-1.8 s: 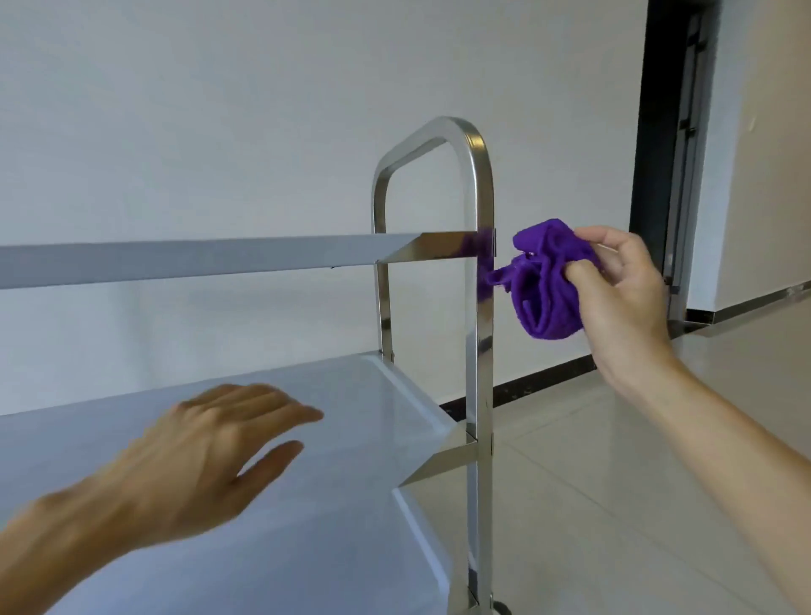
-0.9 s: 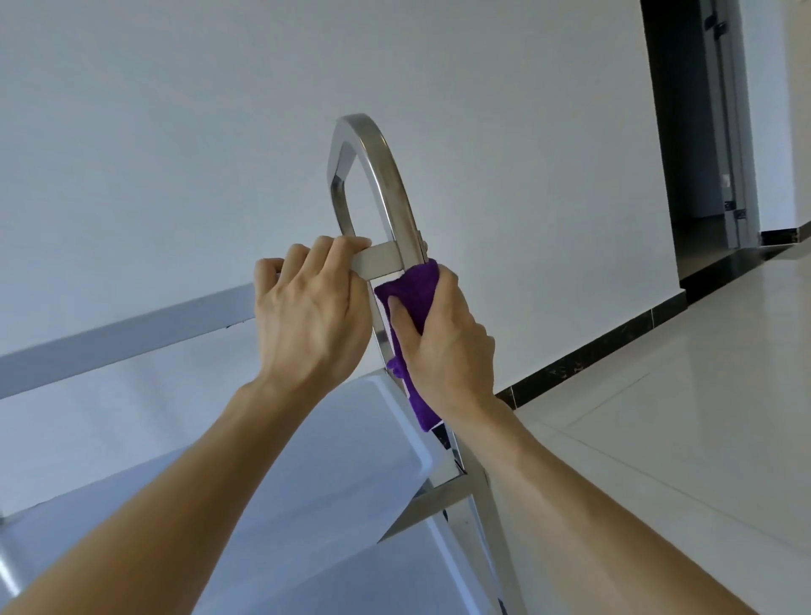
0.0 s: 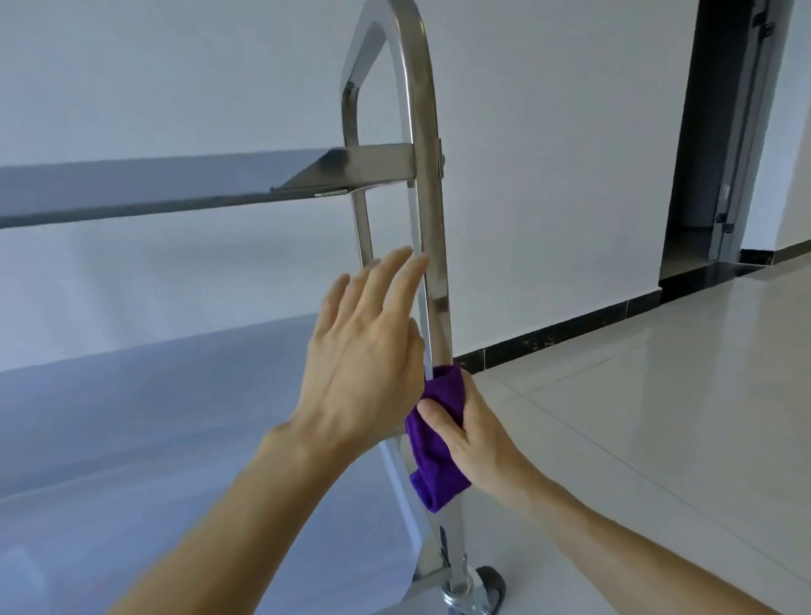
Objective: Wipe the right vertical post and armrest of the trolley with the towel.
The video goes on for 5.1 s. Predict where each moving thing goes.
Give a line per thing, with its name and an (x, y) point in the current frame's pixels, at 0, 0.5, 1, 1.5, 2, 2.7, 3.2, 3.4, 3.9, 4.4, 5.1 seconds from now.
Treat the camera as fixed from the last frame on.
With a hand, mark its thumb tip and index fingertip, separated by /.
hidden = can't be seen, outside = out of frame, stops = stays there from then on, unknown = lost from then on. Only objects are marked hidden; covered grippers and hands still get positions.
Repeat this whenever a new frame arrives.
purple towel: (437, 437) (433, 530) (426, 540) (453, 558) (487, 408) (399, 133) outside outside hidden outside outside
three-tier steel trolley: (222, 387) (222, 387) (222, 387) (222, 387) (181, 397) (47, 433) (50, 487) outside outside outside outside
left hand: (395, 328)/(414, 261) (371, 402)/(373, 410) (360, 397)/(362, 404) (334, 375)/(353, 372) (392, 275)/(381, 263) (278, 374)/(297, 339) unknown
right hand: (419, 399)/(424, 377) (413, 494)/(426, 477) (403, 509)/(420, 483) (424, 513)/(419, 494) (480, 368)/(479, 351) (396, 68)/(382, 51) outside outside unknown

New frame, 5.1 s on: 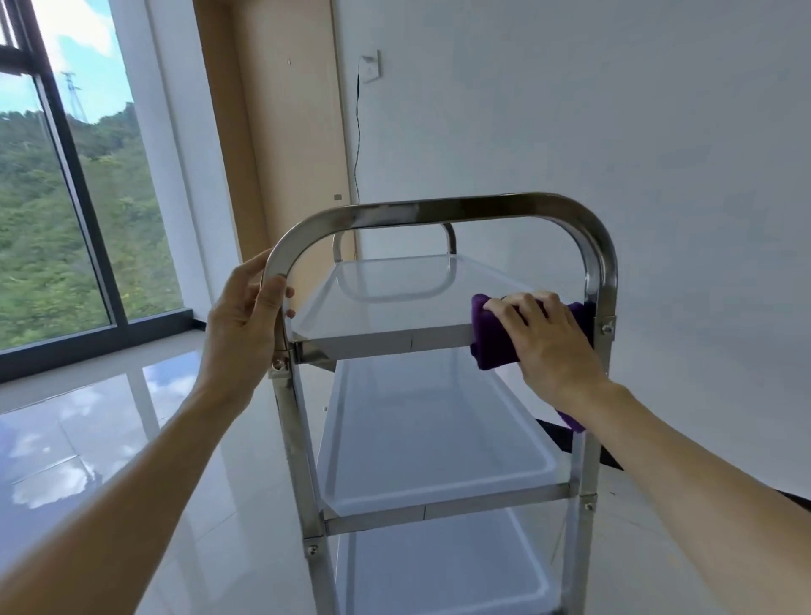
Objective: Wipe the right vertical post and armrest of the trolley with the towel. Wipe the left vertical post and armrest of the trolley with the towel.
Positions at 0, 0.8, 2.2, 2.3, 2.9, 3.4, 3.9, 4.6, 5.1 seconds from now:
purple towel: (526, 342) (570, 210) (578, 495) (579, 467) (577, 514) (577, 541) (352, 519) (455, 513) (450, 511)
left hand: (280, 273)/(282, 249) (446, 243)/(446, 186) (470, 340)/(488, 283) (478, 365)/(488, 307) (473, 386)/(481, 325) (346, 496)/(359, 460) (294, 469)/(265, 434) (309, 473)/(290, 438) (289, 470)/(269, 434)
right hand: (528, 355)/(493, 303) (564, 186)/(534, 119) (554, 455)/(582, 429) (555, 425)/(584, 401) (558, 480)/(581, 455) (548, 521)/(581, 497) (344, 538)/(326, 480) (459, 531)/(425, 484) (456, 521)/(423, 481)

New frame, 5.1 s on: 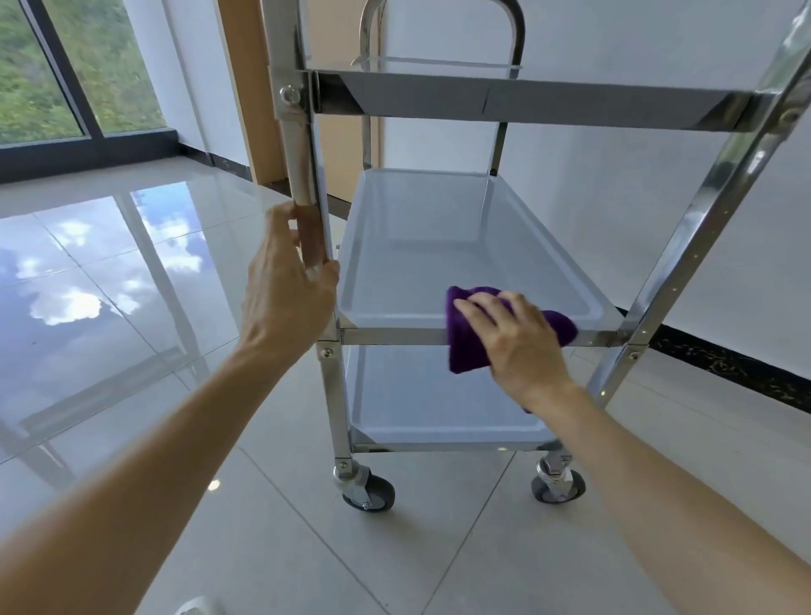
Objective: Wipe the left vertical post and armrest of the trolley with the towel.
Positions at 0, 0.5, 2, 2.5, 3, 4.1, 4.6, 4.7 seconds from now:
purple towel: (497, 332) (513, 338) (458, 457) (369, 442) (295, 465) (332, 447) (331, 438) (350, 440)
left hand: (335, 259)/(311, 212) (396, 308)/(397, 272) (323, 419)/(333, 415) (299, 376)/(276, 373) (276, 354)/(254, 349) (286, 400)/(271, 389) (281, 405)/(266, 396) (281, 407)/(268, 396)
right hand: (502, 342)/(472, 301) (516, 366)/(486, 310) (443, 432)/(436, 413) (347, 410)/(354, 397) (275, 455)/(294, 420) (295, 493)/(317, 424) (311, 466)/(305, 419) (344, 475)/(336, 427)

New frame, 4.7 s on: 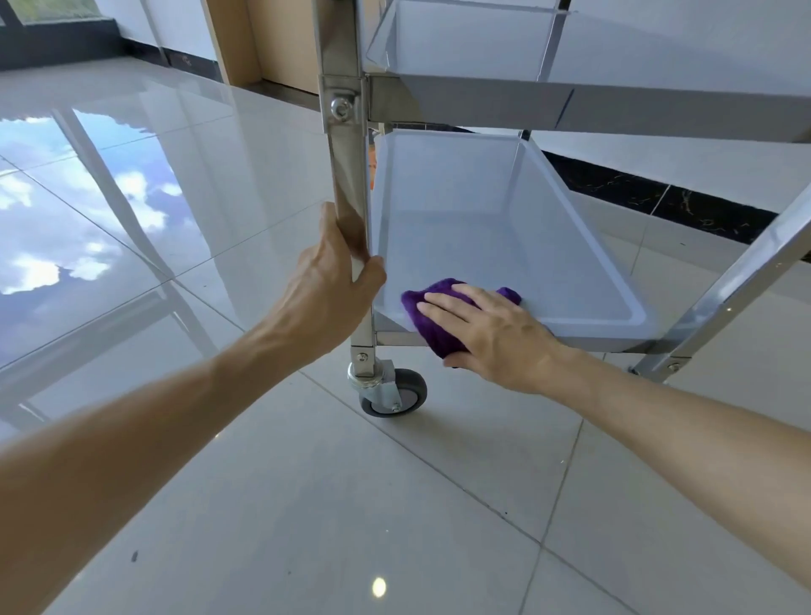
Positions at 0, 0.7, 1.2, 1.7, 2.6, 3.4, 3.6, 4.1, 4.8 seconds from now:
purple towel: (450, 317) (453, 318) (576, 330) (636, 427) (585, 308) (491, 352) (565, 270) (506, 119) (482, 100)
three-tier steel trolley: (520, 76) (520, 76) (520, 76) (520, 76) (520, 76) (373, 63) (379, 54) (374, 40) (370, 46)
left hand: (379, 250)/(360, 231) (370, 252)/(350, 234) (368, 256)/(347, 236) (251, 263)/(193, 266) outside outside outside outside unknown
right hand: (446, 362)/(428, 302) (445, 361)/(423, 299) (573, 360)/(551, 303) (662, 472)/(613, 411) (559, 277)/(596, 212) (452, 327)/(459, 287) (524, 231)/(532, 183) (452, 18)/(459, 34) outside/(453, 44)

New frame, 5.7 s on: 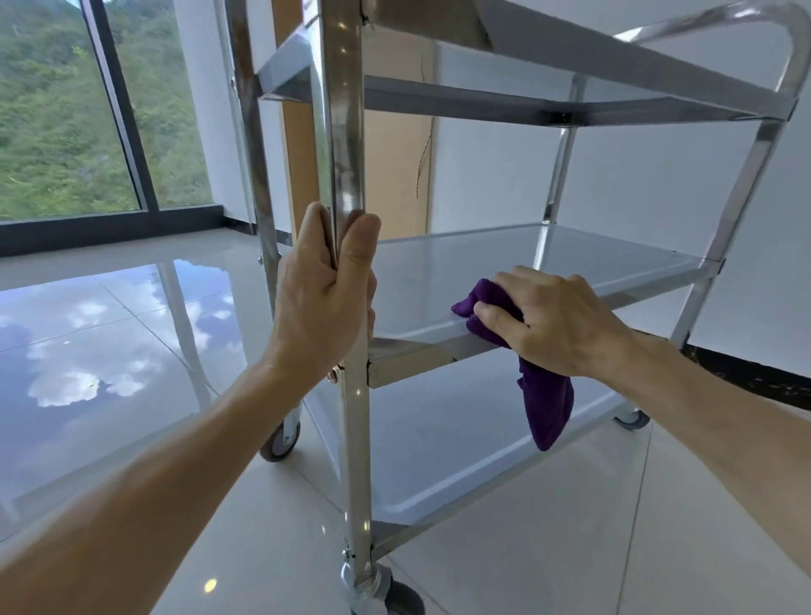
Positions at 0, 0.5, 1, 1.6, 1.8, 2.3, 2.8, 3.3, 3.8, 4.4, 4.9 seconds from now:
purple towel: (526, 355) (520, 366) (536, 192) (467, 54) (463, 49) (475, 57) (764, 65) (679, 62) outside outside outside
three-tier steel trolley: (475, 285) (539, 286) (588, 253) (571, 237) stops
left hand: (364, 211)/(346, 252) (328, 203)/(327, 238) (288, 27)/(296, 30) outside outside outside outside (535, 18)/(517, 49) (520, 15)/(512, 44) (482, 2)/(478, 39) outside
right hand: (480, 303)/(503, 317) (469, 308)/(498, 317) (526, 101)/(510, 118) (352, 85)/outside (384, 87)/(394, 8) (397, 88)/(402, 11) (679, 109)/(682, 36) (631, 89)/(621, 20) (703, 82)/(720, 22) outside outside

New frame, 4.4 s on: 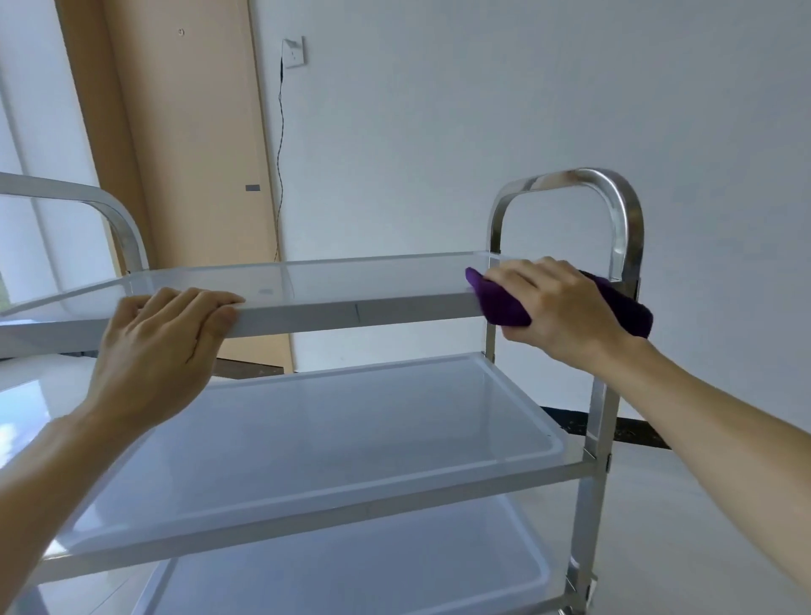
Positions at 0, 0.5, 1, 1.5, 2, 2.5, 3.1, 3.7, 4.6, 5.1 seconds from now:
purple towel: (551, 302) (584, 293) (618, 372) (619, 427) (597, 473) (591, 489) outside (600, 562) (540, 498) (449, 508)
left hand: (220, 304)/(235, 306) (422, 284)/(427, 276) (522, 327)/(531, 283) (512, 334)/(535, 283) (530, 370)/(548, 337) (502, 512)/(511, 476) (496, 520)/(512, 477) (494, 513)/(511, 468) (400, 518)/(406, 476) (381, 505)/(397, 466)
right hand: (509, 326)/(497, 277) (553, 306)/(572, 251) (592, 322)/(615, 308) (583, 359)/(604, 360) (570, 427)/(593, 426) (582, 447)/(586, 445) (550, 589)/(569, 578) (579, 528)/(600, 501) (509, 468)/(512, 435) (420, 542)/(418, 442)

